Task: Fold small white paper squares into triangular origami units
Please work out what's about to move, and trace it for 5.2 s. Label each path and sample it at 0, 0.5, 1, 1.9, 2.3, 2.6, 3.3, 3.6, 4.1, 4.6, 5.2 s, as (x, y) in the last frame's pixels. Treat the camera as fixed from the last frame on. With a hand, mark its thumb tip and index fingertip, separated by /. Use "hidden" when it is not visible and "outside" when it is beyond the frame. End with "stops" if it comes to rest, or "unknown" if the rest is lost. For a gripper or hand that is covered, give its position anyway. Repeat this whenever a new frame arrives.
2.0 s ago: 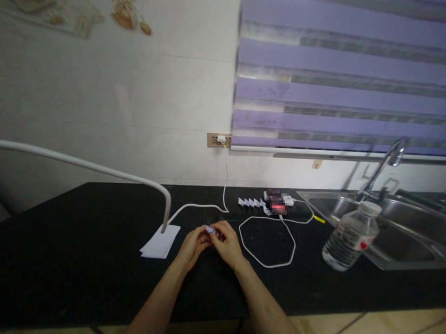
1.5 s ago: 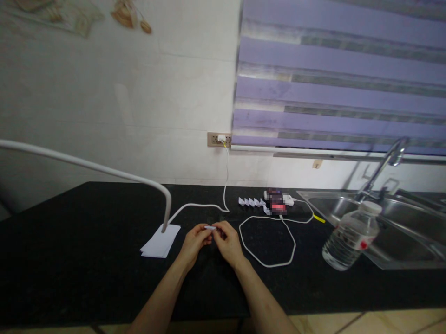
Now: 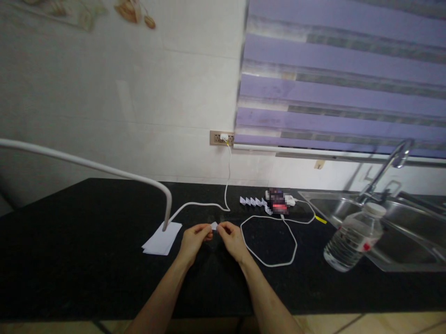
left hand: (212, 227)/(212, 227) (210, 225)/(211, 225) (212, 227)/(213, 227) (214, 227)/(214, 226) (212, 228)/(213, 231) (211, 231)/(210, 237) (212, 226)/(212, 229) (214, 226)/(213, 224) (212, 226)/(211, 224) (210, 225)/(212, 226) (210, 227)/(213, 229)
right hand: (219, 226)/(216, 230) (220, 224)/(217, 229) (216, 228)/(213, 232) (218, 226)/(215, 230) (216, 229)/(214, 234) (213, 235)/(214, 246) (215, 229)/(212, 237) (215, 231)/(212, 238) (212, 234)/(212, 238) (219, 225)/(216, 230) (216, 229)/(214, 223)

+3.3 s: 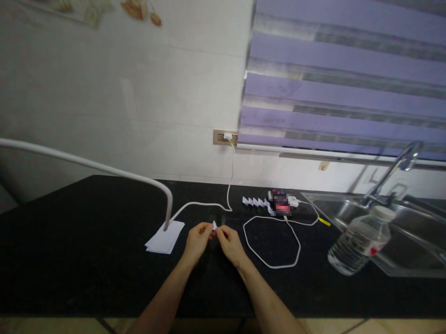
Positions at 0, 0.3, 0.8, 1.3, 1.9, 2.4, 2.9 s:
right hand: (217, 229)/(214, 237) (217, 231)/(215, 238) (214, 234)/(215, 238) (222, 225)/(219, 230) (218, 229)/(216, 223) stops

